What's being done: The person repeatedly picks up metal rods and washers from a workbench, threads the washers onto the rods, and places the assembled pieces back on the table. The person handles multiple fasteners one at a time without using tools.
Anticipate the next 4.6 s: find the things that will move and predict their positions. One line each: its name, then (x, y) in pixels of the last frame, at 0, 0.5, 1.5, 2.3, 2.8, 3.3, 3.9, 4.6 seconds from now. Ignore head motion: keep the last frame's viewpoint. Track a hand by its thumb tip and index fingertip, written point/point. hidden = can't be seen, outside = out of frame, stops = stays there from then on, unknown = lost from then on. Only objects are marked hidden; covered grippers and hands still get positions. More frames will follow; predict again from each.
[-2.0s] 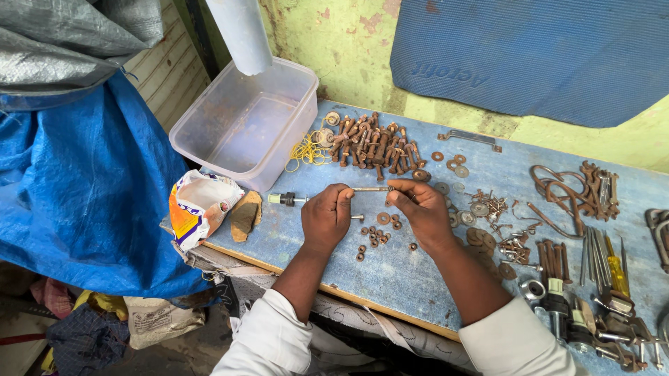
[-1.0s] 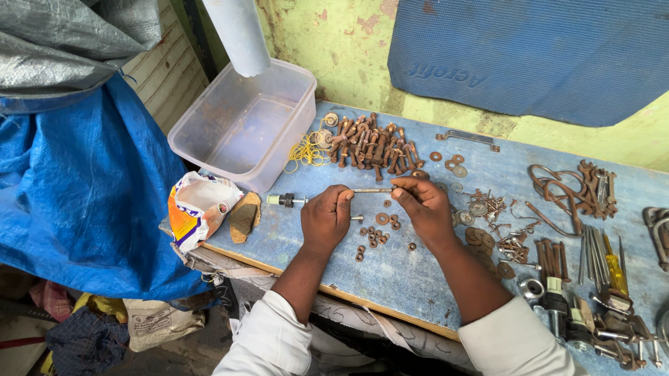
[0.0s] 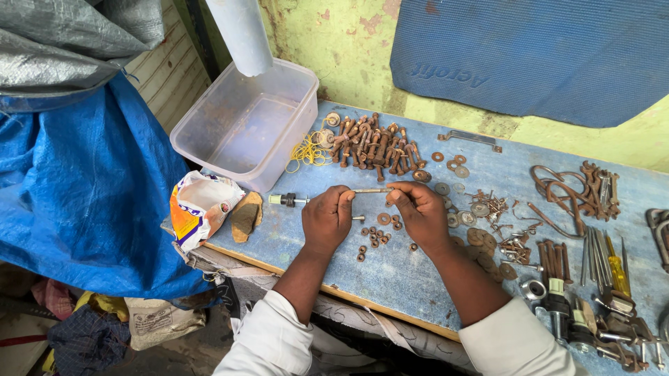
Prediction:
silver threaded hook bolt: (366, 190) (367, 191) (364, 194) (353, 180) (353, 180) (361, 187) (364, 190) (364, 192)
left hand: (353, 190)/(349, 194) (354, 191)/(351, 195) (352, 192)/(349, 195) (334, 183)/(337, 186) (338, 183)/(337, 185) (346, 187)/(345, 190) (350, 190)/(347, 194) (353, 193)/(348, 196)
right hand: (393, 195)/(390, 187) (399, 197)/(397, 190) (386, 202)/(389, 194) (402, 196)/(398, 188) (374, 223)/(358, 219) (407, 187)/(398, 176) (391, 197)/(392, 181) (390, 197)/(392, 192)

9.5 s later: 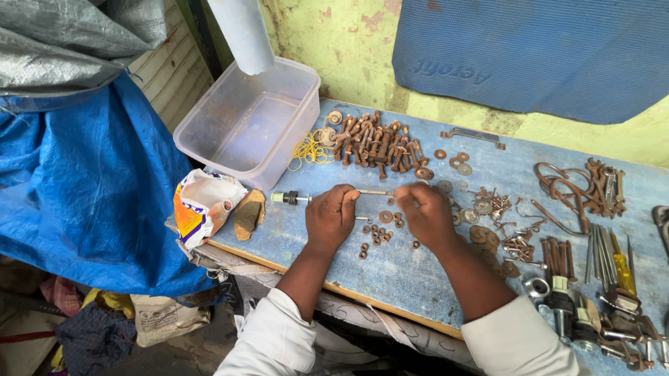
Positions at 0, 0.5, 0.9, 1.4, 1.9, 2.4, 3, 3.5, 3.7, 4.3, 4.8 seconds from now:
silver threaded hook bolt: (370, 192) (370, 191) (371, 193) (549, 179) outside hidden hidden hidden hidden hidden hidden
rusty hook bolt with grey curve: hidden hidden hidden hidden hidden hidden (551, 139) (361, 199) (343, 178) (341, 184) (349, 194)
left hand: (357, 189)/(353, 192) (357, 190)/(353, 192) (356, 192)/(354, 193) (360, 191)/(359, 177) (367, 191)/(363, 180) (366, 193)/(363, 183) (359, 191)/(356, 180) (375, 204)/(369, 197) (353, 181)/(349, 184) (357, 183)/(349, 184) (368, 189)/(362, 180)
right hand: (397, 193)/(395, 198) (398, 191)/(402, 207) (386, 203)/(389, 189) (556, 191)/(551, 188) outside (585, 207)/(583, 196) (566, 159)/(563, 159) (367, 205)/(367, 197) (391, 181)/(389, 181) (376, 231)/(376, 231) (417, 188)/(412, 178)

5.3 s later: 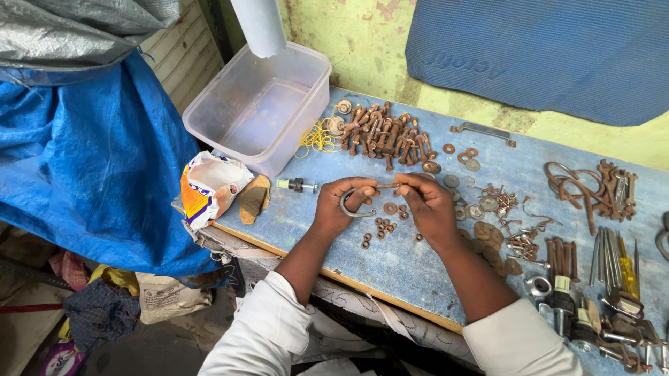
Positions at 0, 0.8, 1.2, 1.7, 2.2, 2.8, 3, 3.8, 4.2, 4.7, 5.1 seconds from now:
rusty hook bolt with grey curve: (352, 193) (351, 194) (355, 196) (353, 194) (353, 194) (352, 193) (352, 193) (352, 192) (354, 195) (662, 196) outside
right hand: (402, 190)/(399, 177) (398, 194)/(397, 182) (406, 188)/(401, 197) (408, 191)/(405, 196) (398, 199)/(402, 194) (396, 202)/(398, 197) (393, 200)/(399, 191) (391, 202)/(400, 189) (391, 209)/(388, 198) (665, 203)/outside outside

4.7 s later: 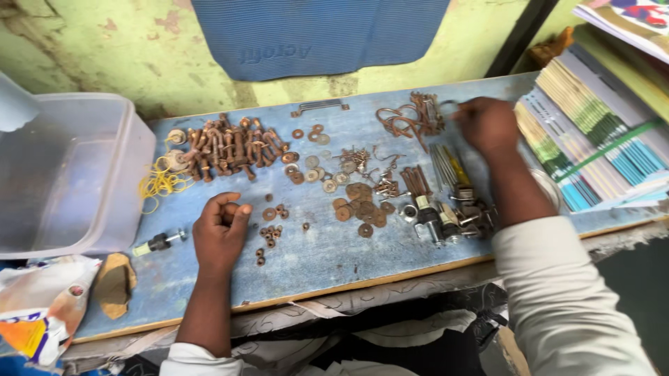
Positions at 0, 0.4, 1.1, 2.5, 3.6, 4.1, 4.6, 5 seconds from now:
rusty hook bolt with grey curve: (450, 109) (472, 124) hidden hidden hidden hidden hidden hidden
long rusty hook bolt: (386, 116) (386, 116) (383, 115) (217, 180) (246, 187) (229, 184) stops
small dark nut: hidden hidden hidden (283, 209) (282, 175) (289, 169) hidden hidden
left hand: (247, 207)/(235, 198) (252, 205)/(242, 198) (254, 208)/(243, 203) (202, 195)/(197, 181) (228, 196)/(229, 191) (215, 193)/(217, 189) stops
right hand: (453, 113)/(460, 108) (484, 145)/(483, 138) (381, 125)/(391, 122) (294, 208)/(282, 203) (288, 181)/(282, 170) (289, 177)/(284, 169) (282, 239)/(278, 234) (279, 196)/(274, 197)

